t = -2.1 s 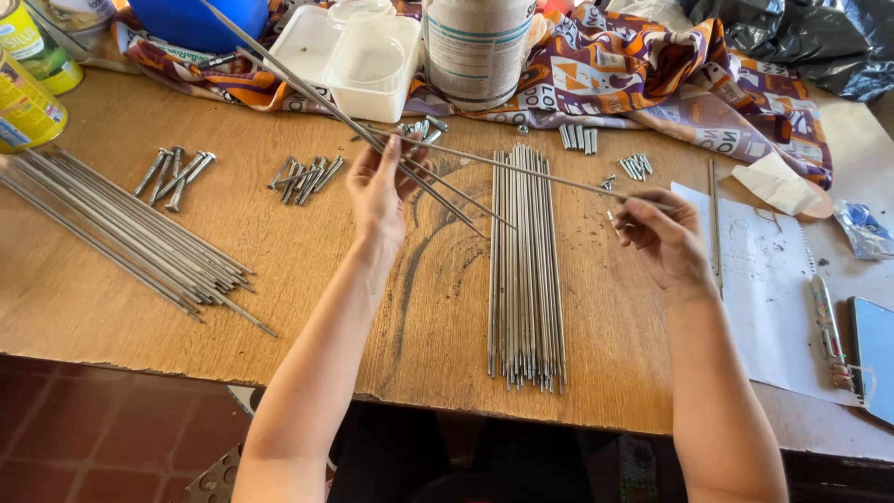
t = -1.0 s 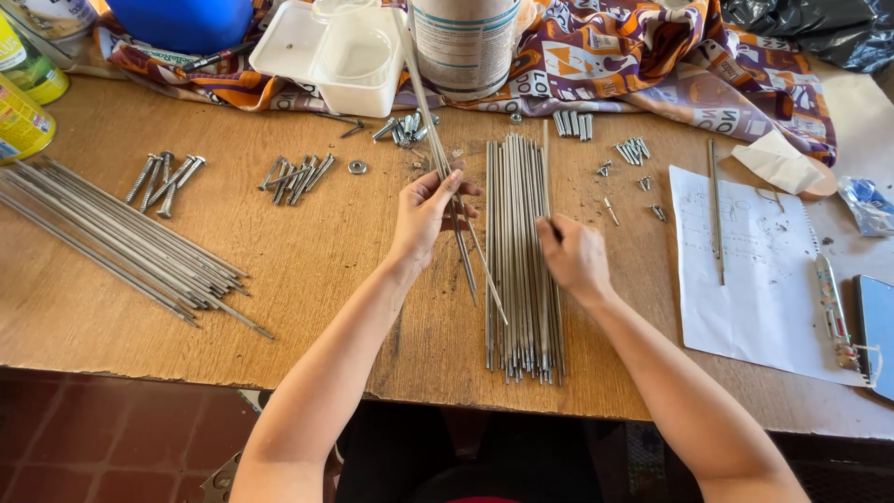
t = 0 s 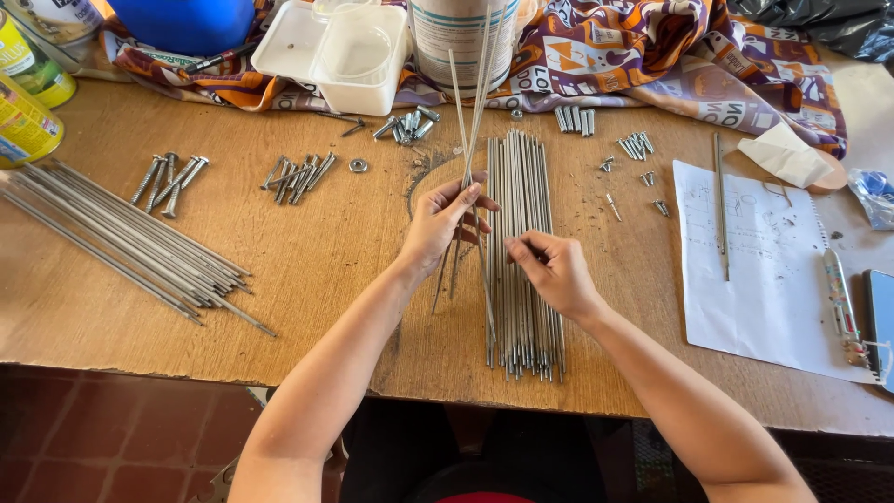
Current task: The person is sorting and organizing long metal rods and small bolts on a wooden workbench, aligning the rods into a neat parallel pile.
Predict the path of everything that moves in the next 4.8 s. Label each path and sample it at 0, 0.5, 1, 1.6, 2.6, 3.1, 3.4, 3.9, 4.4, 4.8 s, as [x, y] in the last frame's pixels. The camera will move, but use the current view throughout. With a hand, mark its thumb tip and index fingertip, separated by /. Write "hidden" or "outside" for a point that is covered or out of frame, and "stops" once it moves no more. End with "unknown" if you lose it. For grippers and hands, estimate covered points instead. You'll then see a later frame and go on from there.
long grey metal rod: [472, 196] [497, 188] [534, 235] [534, 256] hidden hidden hidden hidden hidden hidden
long grey metal rod: [468, 156] [495, 167] [448, 178] [457, 174] [523, 233] [613, 195] [537, 246] hidden hidden hidden
long grey metal rod: [472, 151] [500, 160] [457, 174] [465, 174] [523, 214] [461, 200] [476, 209] [487, 226] [489, 227] [507, 259]
left hand: [477, 187]/[485, 178] [500, 201]/[512, 189] [455, 181]/[477, 185] [464, 184]/[485, 191] [518, 230]/[542, 242] [465, 183]/[494, 194] [481, 197]/[502, 214] [498, 212]/[509, 235] [498, 211]/[508, 236] [520, 238]/[528, 270]
right hand: [509, 244]/[507, 268] [495, 261]/[494, 272] [524, 248]/[543, 267] [520, 257]/[537, 277] [573, 203]/[568, 199] [612, 184]/[604, 189] [536, 245]/[541, 244] [525, 254]/[540, 226] [540, 224]/[539, 213] [538, 224]/[522, 237]

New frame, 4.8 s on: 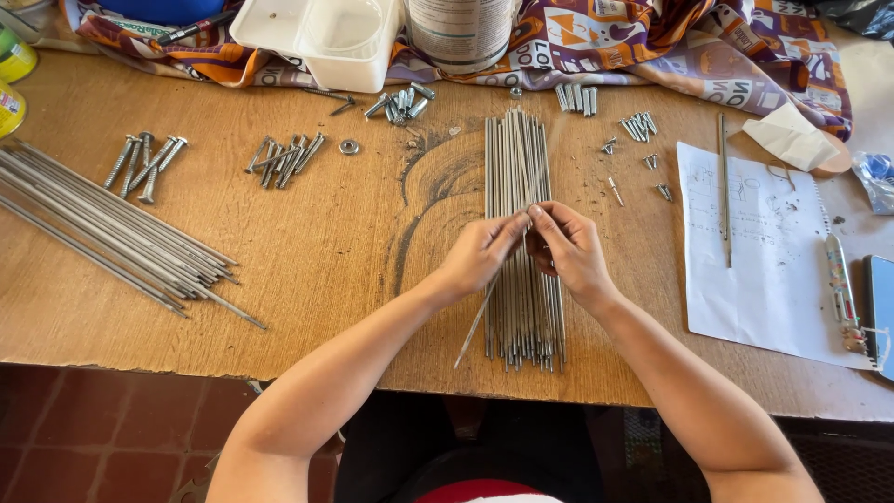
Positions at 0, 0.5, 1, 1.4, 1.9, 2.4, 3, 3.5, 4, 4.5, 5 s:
long grey metal rod: [508, 246] [553, 215] [530, 235] hidden hidden hidden hidden hidden hidden hidden hidden
long grey metal rod: hidden hidden hidden hidden hidden [55, 257] [57, 256] [32, 264] [186, 225] [456, 129] [525, 166]
long grey metal rod: hidden hidden hidden hidden hidden [49, 259] [54, 257] [30, 265] [182, 226] [451, 132] [525, 160]
long grey metal rod: hidden hidden hidden hidden hidden [60, 247] [59, 253] [57, 273] [56, 287] stops
left hand: [522, 224]/[529, 258] [521, 216]/[517, 250] [524, 219]/[516, 237] [410, 245]/[424, 262] [133, 263]/[134, 277] [121, 264]/[39, 254] [122, 263]/[14, 257] [44, 284]/[31, 274] [195, 230]/[206, 223] [457, 142]/[465, 131] [515, 204]/[519, 189]
right hand: [541, 210]/[524, 223] [546, 193]/[544, 211] [520, 207]/[536, 215] [529, 210]/[542, 227] [522, 220]/[545, 254] [524, 226]/[538, 252] [531, 220]/[544, 246] [529, 221]/[545, 250] [523, 226]/[532, 248] [522, 230]/[520, 236] [517, 229]/[511, 239]

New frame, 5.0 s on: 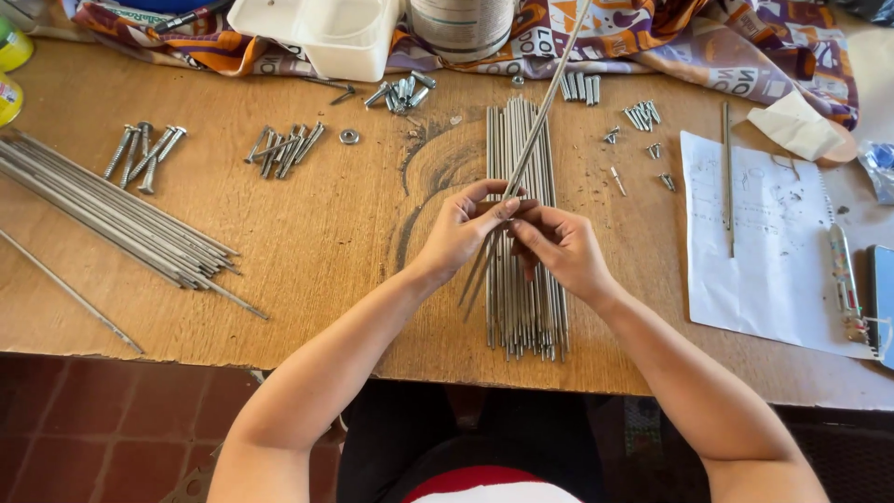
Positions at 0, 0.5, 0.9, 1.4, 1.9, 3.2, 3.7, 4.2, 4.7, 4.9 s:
long grey metal rod: [525, 161] [521, 187] [548, 231] [545, 230] hidden hidden hidden hidden hidden hidden
long grey metal rod: [525, 154] [507, 164] [490, 163] [500, 168] [511, 203] [512, 231] hidden hidden hidden hidden
long grey metal rod: [64, 286] [64, 286] [64, 286] [64, 286] [64, 286] [64, 286] [64, 286] [41, 276] [189, 230] [338, 179]
left hand: [514, 200]/[519, 184] [512, 197]/[518, 189] [503, 187]/[505, 182] [504, 197]/[509, 193] [519, 224]/[523, 225] [508, 230]/[509, 229] [235, 224]/[234, 230] [64, 271]/[44, 287] [213, 195]/[211, 210] [366, 167]/[355, 175]
right hand: [517, 225]/[510, 235] [513, 232]/[512, 236] [539, 224]/[542, 232] [528, 236]/[546, 245] [536, 203]/[539, 221] [520, 213]/[540, 230] [516, 222]/[526, 243] [514, 225]/[524, 245] [521, 223]/[529, 245] [536, 212]/[546, 236]

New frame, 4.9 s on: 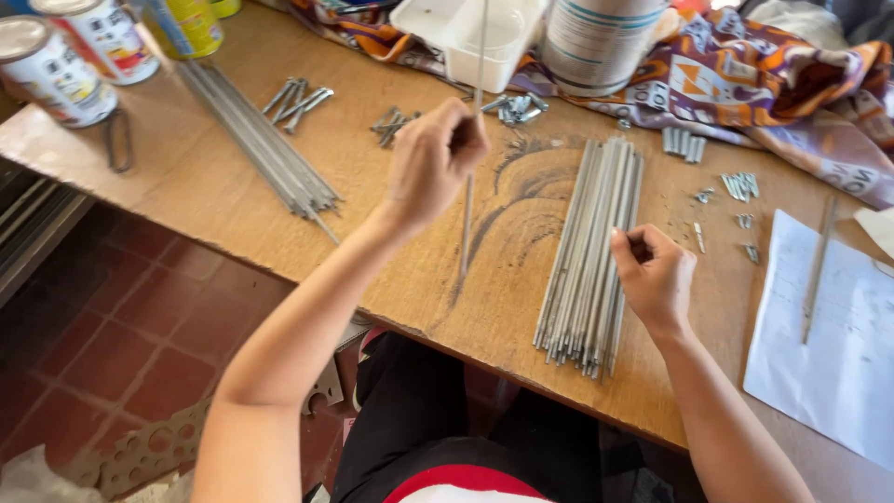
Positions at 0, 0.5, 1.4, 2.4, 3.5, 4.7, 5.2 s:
long grey metal rod: [475, 133] [609, 236] [599, 250] hidden hidden hidden hidden
long grey metal rod: hidden hidden hidden hidden [206, 158] [170, 178] [385, 181]
long grey metal rod: hidden hidden hidden hidden [207, 153] [192, 164] [192, 164]
left hand: [487, 142]/[475, 146] [598, 270]/[583, 268] [598, 275]/[591, 269] [258, 148]/[234, 168] [218, 166]/[190, 169] [178, 174]/[156, 191] [385, 197]/[381, 203]
right hand: [618, 231]/[620, 255] [605, 231]/[602, 249] [608, 225]/[619, 248] [575, 248]/[583, 276] [562, 259]/[574, 284] [564, 270]/[571, 281] [571, 255]/[578, 274]

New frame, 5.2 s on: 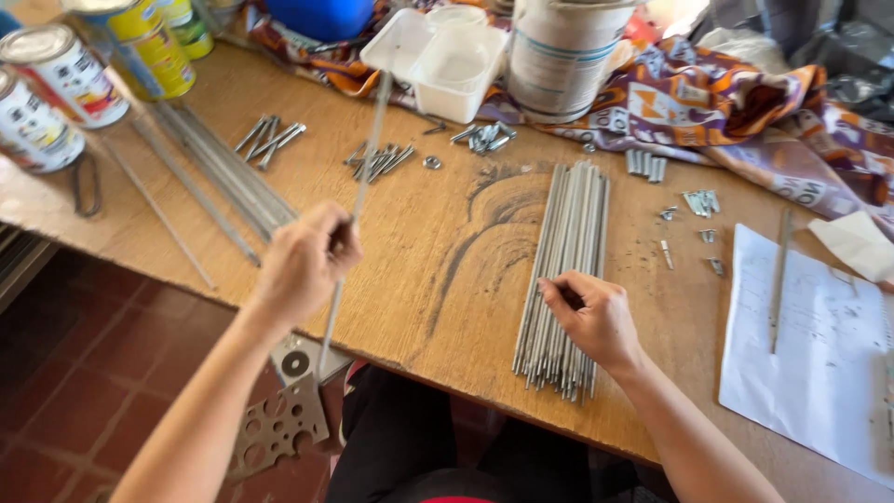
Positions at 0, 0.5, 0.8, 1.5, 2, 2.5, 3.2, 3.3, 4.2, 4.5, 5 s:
long grey metal rod: [355, 221] [559, 222] [552, 260] [588, 267] [579, 286] hidden hidden hidden hidden hidden hidden
long grey metal rod: [158, 212] [158, 212] [158, 212] [158, 212] [158, 212] [158, 212] [170, 204] [165, 205] [481, 227] [565, 231] [565, 274]
left hand: [356, 237]/[352, 243] [556, 239]/[553, 247] [553, 260]/[550, 263] [553, 254]/[548, 253] [546, 248]/[540, 239] [500, 242]/[495, 232] [188, 212]/[177, 232] [181, 217]/[158, 234] [481, 250]/[482, 252] [534, 278]/[527, 272] [544, 298]/[535, 309]
right hand: [542, 284]/[550, 302] [569, 269]/[550, 282] [567, 271]/[543, 286] [577, 265]/[587, 297] [567, 275]/[585, 302] [565, 276]/[583, 300] [566, 274]/[582, 298] [566, 275]/[582, 298] [564, 265]/[572, 278] [580, 260]/[584, 268] [606, 249]/[648, 214]

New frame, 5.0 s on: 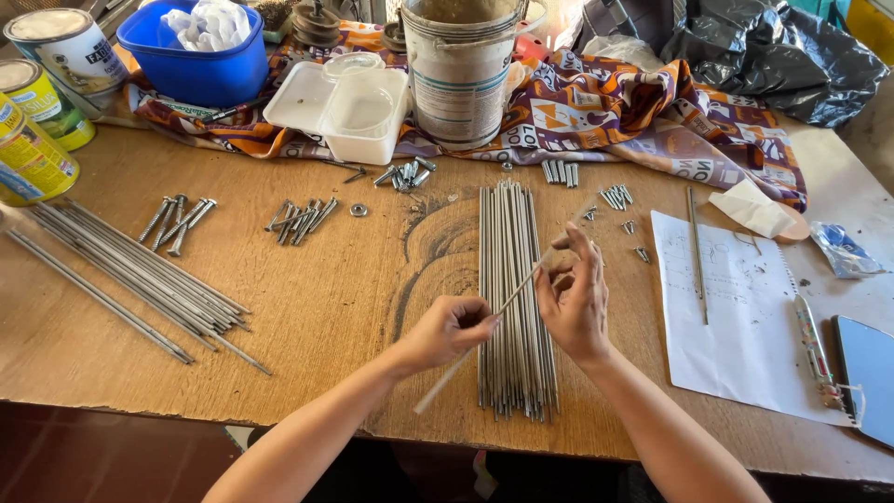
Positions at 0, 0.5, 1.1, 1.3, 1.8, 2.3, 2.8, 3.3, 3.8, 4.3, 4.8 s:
long grey metal rod: [506, 305] [430, 273] [627, 232] [549, 283] [527, 297] hidden hidden hidden hidden hidden hidden
long grey metal rod: hidden hidden hidden hidden hidden [131, 280] [126, 263] [228, 191] [496, 291] [535, 276] [559, 289]
left hand: [493, 327]/[487, 341] [420, 254]/[419, 290] [427, 248]/[429, 276] [421, 257]/[416, 277] [187, 263]/[134, 302] [168, 279]/[125, 297] [148, 273]/[129, 299] [237, 263]/[242, 279] [484, 330]/[481, 329] [507, 353]/[508, 354] [470, 381]/[474, 390]
right hand: [540, 267]/[569, 229] [534, 270]/[537, 255] [624, 233]/[600, 243] [543, 271]/[544, 296] [505, 300]/[517, 325] [502, 301]/[516, 325] [501, 300]/[518, 325] [504, 299]/[530, 325] [527, 281]/[508, 296] [532, 275]/[518, 295] [548, 257]/[554, 285]

